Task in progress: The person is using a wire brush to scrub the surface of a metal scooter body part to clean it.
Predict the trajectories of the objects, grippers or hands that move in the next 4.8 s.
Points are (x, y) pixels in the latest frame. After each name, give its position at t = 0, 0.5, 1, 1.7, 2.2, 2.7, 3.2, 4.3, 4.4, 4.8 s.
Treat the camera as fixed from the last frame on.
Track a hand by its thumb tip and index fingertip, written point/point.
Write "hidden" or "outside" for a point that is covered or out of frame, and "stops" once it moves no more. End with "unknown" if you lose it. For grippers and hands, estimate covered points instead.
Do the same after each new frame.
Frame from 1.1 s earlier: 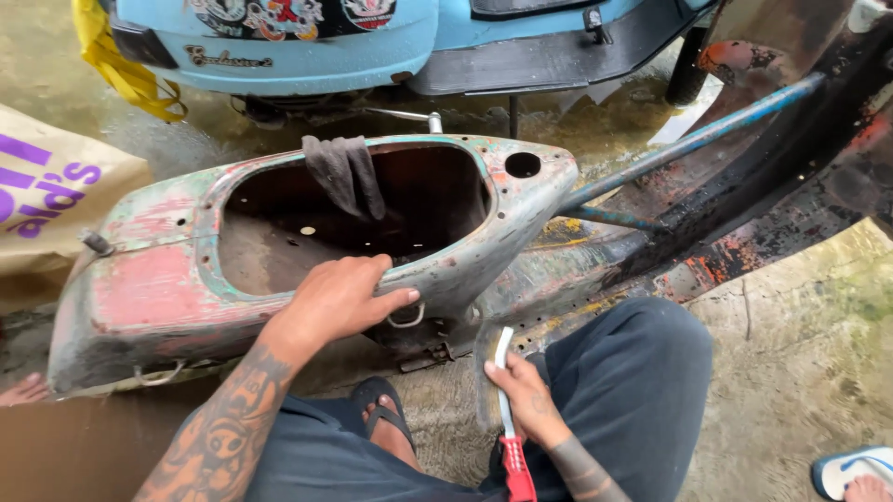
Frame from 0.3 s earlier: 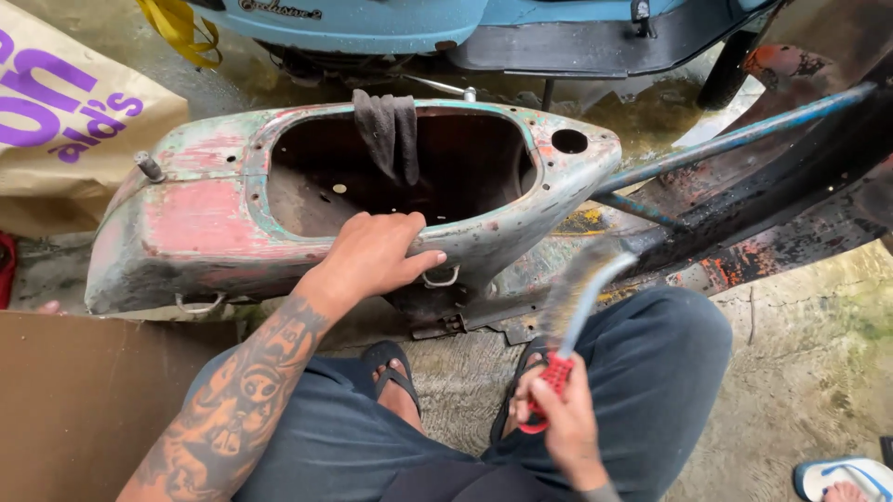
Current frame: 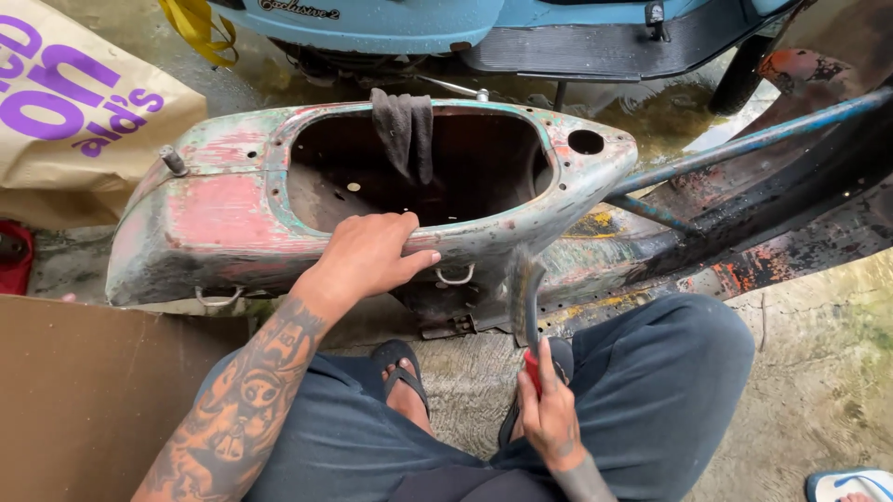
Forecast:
wire brush with red handle: (529, 332) (510, 335) (521, 281) (525, 318) (530, 321) (535, 316) (533, 302) (531, 316) (533, 311) (533, 286)
right hand: (522, 380)/(545, 341) (510, 381)/(522, 346) (513, 330)/(532, 295) (523, 365)/(534, 332) (529, 364)/(539, 330) (535, 363)/(548, 327) (533, 353)/(547, 317) (534, 365)/(540, 329) (535, 359)/(541, 326) (534, 341)/(549, 305)

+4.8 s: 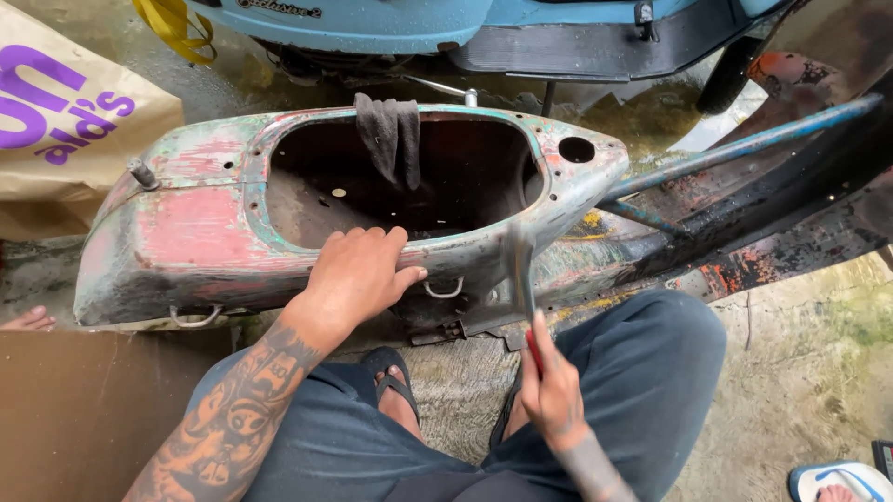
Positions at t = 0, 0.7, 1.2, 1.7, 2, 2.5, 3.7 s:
wire brush with red handle: (525, 298) (691, 130) (768, 152) (784, 163) (785, 165) (765, 163) (511, 214)
left hand: (420, 271)/(389, 258) (432, 272)/(399, 255) (497, 245)/(451, 254) (508, 235)/(476, 250) (491, 240)/(492, 237) (447, 258)/(466, 240) (390, 260)/(363, 266)
right hand: (526, 354)/(540, 319) (667, 193)/(667, 173) (715, 217)/(727, 195) (737, 227)/(746, 206) (747, 226)/(743, 209) (718, 224)/(723, 207) (507, 265)/(529, 219)

